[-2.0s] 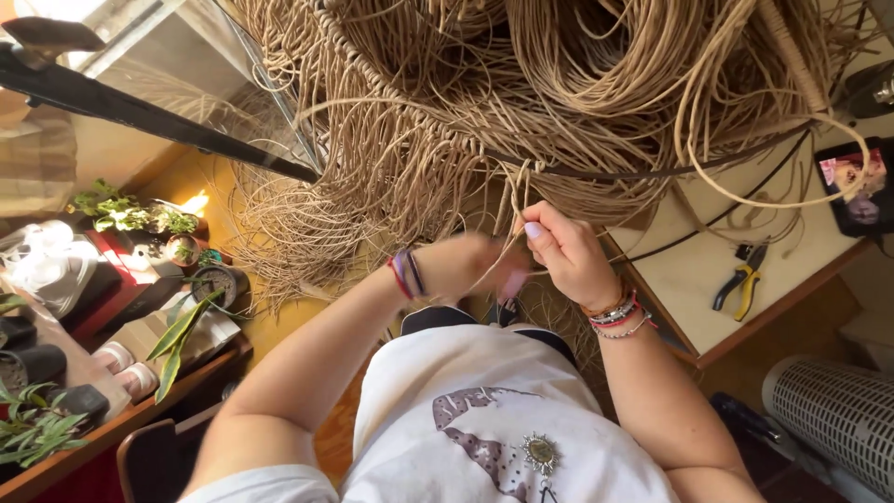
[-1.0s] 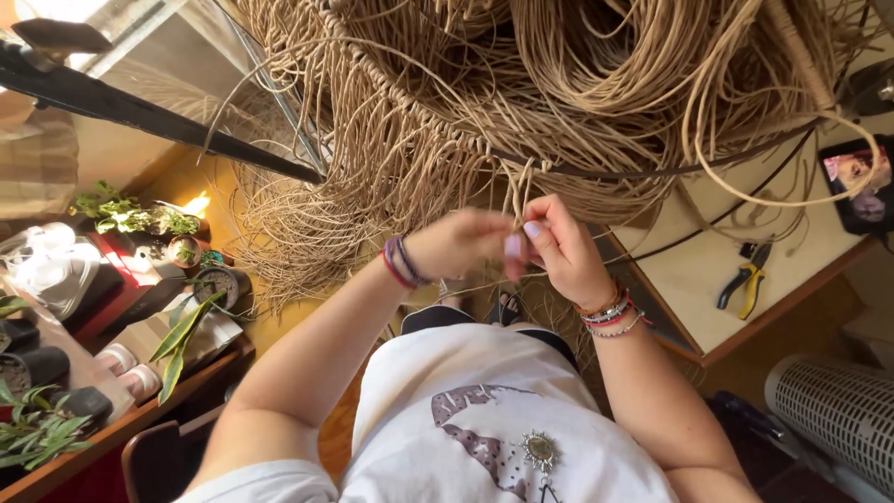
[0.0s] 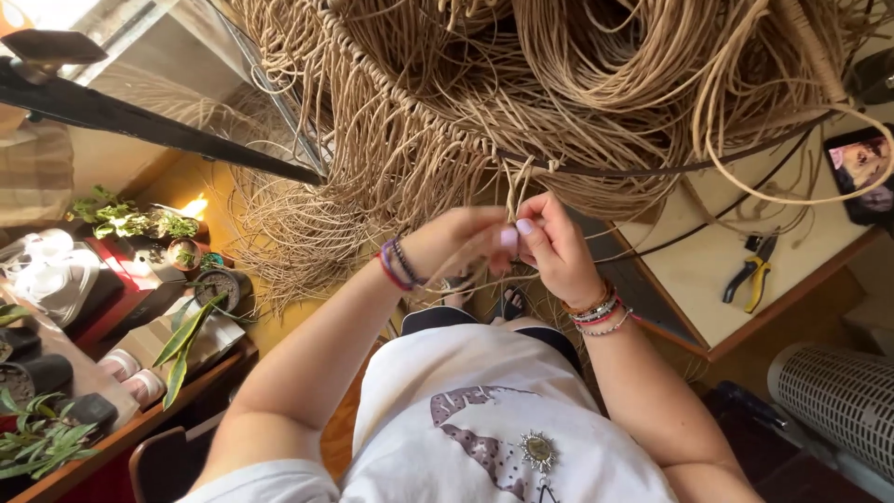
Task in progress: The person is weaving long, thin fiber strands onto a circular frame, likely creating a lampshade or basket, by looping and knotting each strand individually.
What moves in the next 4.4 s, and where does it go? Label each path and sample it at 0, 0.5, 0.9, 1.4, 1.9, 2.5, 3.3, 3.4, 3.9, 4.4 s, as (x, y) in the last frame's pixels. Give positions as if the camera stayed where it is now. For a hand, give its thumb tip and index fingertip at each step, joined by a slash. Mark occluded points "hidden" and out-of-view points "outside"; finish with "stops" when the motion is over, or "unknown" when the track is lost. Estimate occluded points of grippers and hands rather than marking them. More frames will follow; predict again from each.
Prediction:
tan fiber strand: (513, 221) (488, 249) (508, 218) (400, 102) (388, 93) (517, 226) (503, 194) (506, 195) (478, 212) (440, 218)
left hand: (506, 228)/(508, 257) (488, 274)/(474, 276) (483, 170)/(512, 200) (413, 98)/(426, 158) (405, 80)/(425, 138) (485, 306)/(510, 319) (490, 198)/(513, 219) (493, 198)/(514, 221) (463, 225)/(462, 235) (398, 226)/(370, 253)
right hand: (524, 220)/(517, 222) (524, 232)/(519, 233) (521, 227)/(513, 223) (514, 256)/(495, 260) (516, 257)/(500, 257) (529, 235)/(481, 211) (527, 196)/(521, 179) (525, 194)/(520, 178) (545, 188)/(511, 163) (565, 193)/(563, 151)

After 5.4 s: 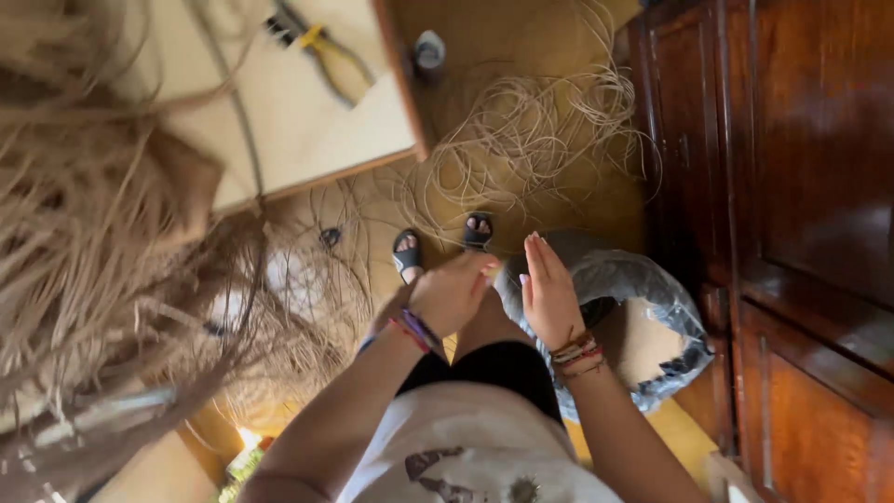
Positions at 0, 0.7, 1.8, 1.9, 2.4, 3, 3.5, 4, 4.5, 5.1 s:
tan fiber strand: hidden hidden (619, 236) (727, 199) (636, 334) (676, 281) (600, 336) (731, 421) (728, 357) (682, 397)
left hand: (484, 282)/(491, 265) (487, 192)/(495, 182) (680, 146)/(689, 172) (721, 267)/(716, 282) (700, 312)/(721, 298) (655, 418)/(657, 319) (587, 295)/(651, 301) (622, 434)/(613, 439) (669, 456)/(660, 426) (668, 418)/(647, 448)
right hand: (525, 272)/(525, 238) (501, 206)/(517, 195) (616, 306)/(612, 296) (682, 336)/(642, 303) (603, 393)/(600, 400) (697, 354)/(665, 366) (611, 390)/(604, 379) outside/(883, 405) (735, 380)/(669, 325) (733, 393)/(662, 362)

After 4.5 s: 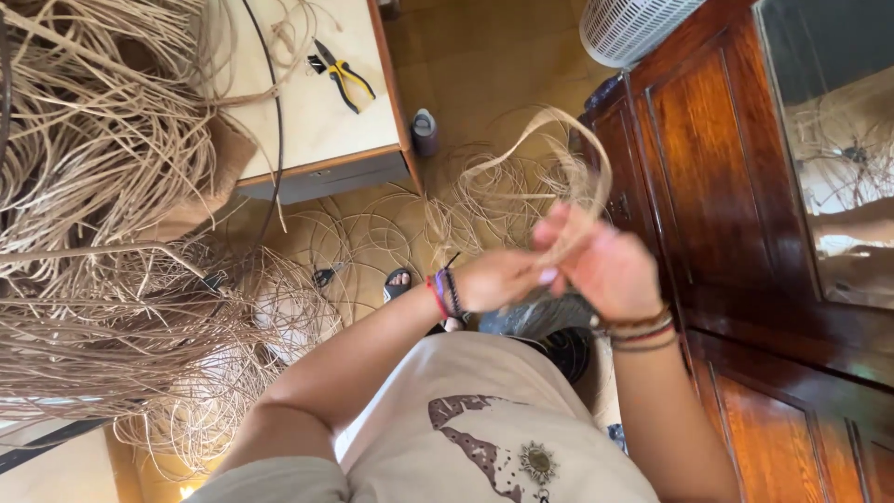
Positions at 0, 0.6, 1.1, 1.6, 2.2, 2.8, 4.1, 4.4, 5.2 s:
tan fiber strand: (587, 217) (556, 239) (519, 203) (552, 240) (527, 249) (558, 265) (442, 249) (402, 236) (306, 315)
left hand: (550, 284)/(555, 286) (547, 253)/(540, 289) (532, 198)/(559, 208) (543, 291)/(557, 283) (514, 233)/(552, 224) (551, 286)/(564, 222) (413, 304)/(369, 217) (343, 289)/(344, 282) (322, 360)/(238, 291)
right hand: (593, 233)/(554, 206) (584, 228)/(543, 216) (522, 316)/(518, 311) (566, 209)/(532, 204) (531, 274)/(506, 287) (543, 266)/(540, 270) (496, 240)/(489, 234) (464, 215)/(464, 218) (336, 280)/(343, 274)

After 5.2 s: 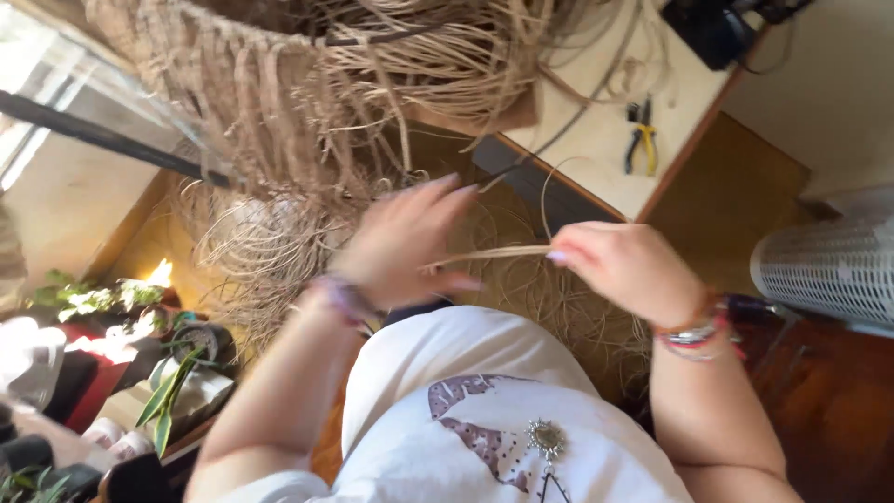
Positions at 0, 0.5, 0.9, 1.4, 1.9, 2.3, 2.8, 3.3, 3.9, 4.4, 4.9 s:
tan fiber strand: (503, 253) (479, 234) (444, 240) (435, 219) (426, 232) (443, 249) (391, 151) (427, 175) (463, 198) (450, 203) (454, 201)
left hand: (476, 292)/(473, 186) (447, 273)/(432, 211) (357, 258)/(368, 254) (378, 238)/(388, 236) (357, 242)/(370, 243) (386, 252)/(380, 224) (461, 228)/(415, 183) (466, 207)/(443, 184) (456, 219)/(456, 216) (428, 195)/(418, 198) (453, 221)/(453, 222)
right hand: (560, 255)/(560, 254) (535, 237)/(533, 239) (525, 234)/(524, 232) (499, 208)/(488, 213) (490, 223)/(493, 232) (489, 222)/(480, 229) (420, 137)/(415, 132) (439, 163)/(431, 163) (478, 239)/(488, 234) (482, 221)/(477, 217) (483, 209)/(472, 230)

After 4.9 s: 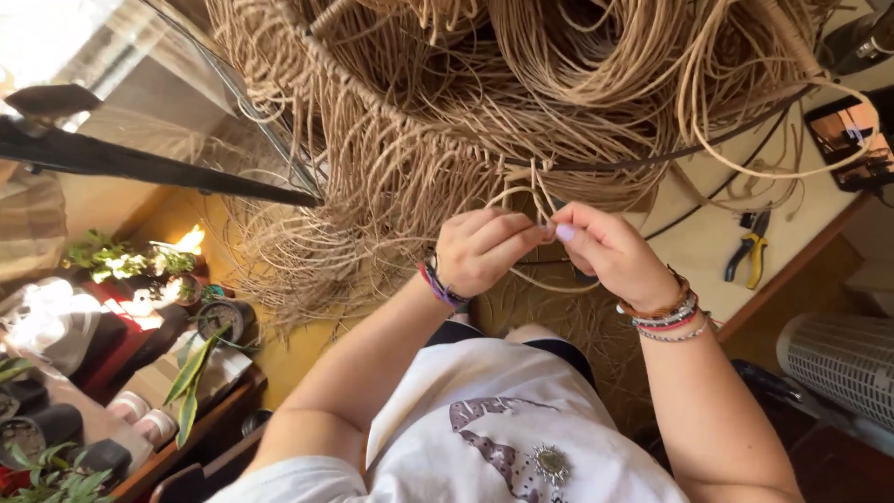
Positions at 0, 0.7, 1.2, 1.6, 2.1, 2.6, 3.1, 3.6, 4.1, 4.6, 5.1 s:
tan fiber strand: (542, 210) (508, 212) (512, 221) (521, 233) (520, 224) (512, 249) (523, 218) (516, 243) (519, 249) (486, 203) (487, 210)
left hand: (544, 235)/(541, 234) (501, 241)/(490, 219) (517, 248)/(506, 274) (518, 288)/(489, 294) (518, 237)/(523, 263) (500, 316)/(488, 330) (520, 224)/(527, 249) (481, 296)/(496, 293) (515, 300)/(507, 312) (515, 235)/(523, 254) (494, 305)/(476, 321)
right hand: (564, 224)/(544, 240) (516, 204)/(510, 207) (522, 215)/(513, 217) (539, 211)/(528, 216) (536, 218)/(528, 219) (541, 216)/(531, 217) (538, 213)/(526, 215) stops

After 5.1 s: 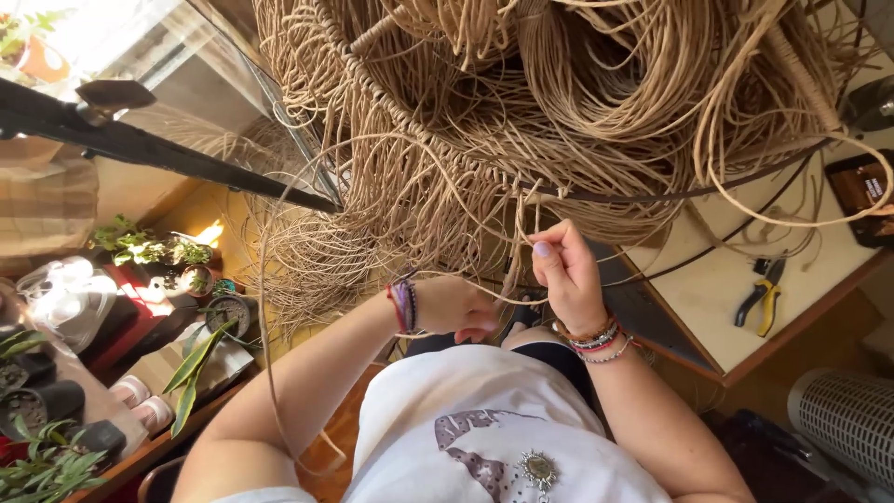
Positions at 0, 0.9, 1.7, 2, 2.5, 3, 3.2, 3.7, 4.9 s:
tan fiber strand: (496, 233) (487, 173) (444, 77) (465, 121) (514, 229) (507, 224) (488, 218) (440, 235) hidden
left hand: (497, 328)/(478, 341) (504, 205)/(536, 224) (442, 87)/(452, 131) (475, 176)/(502, 207) (505, 233)/(520, 227) (503, 207)/(520, 229) (480, 230)/(500, 238) (370, 264)/(364, 260) (558, 322)/(558, 320)
right hand: (543, 242)/(531, 242) (535, 252)/(527, 243) (526, 271)/(514, 260) (522, 269)/(497, 271) (479, 272)/(483, 284) (511, 200)/(523, 195) (506, 192)/(515, 186) (532, 185)/(537, 156) (589, 360)/(607, 355)

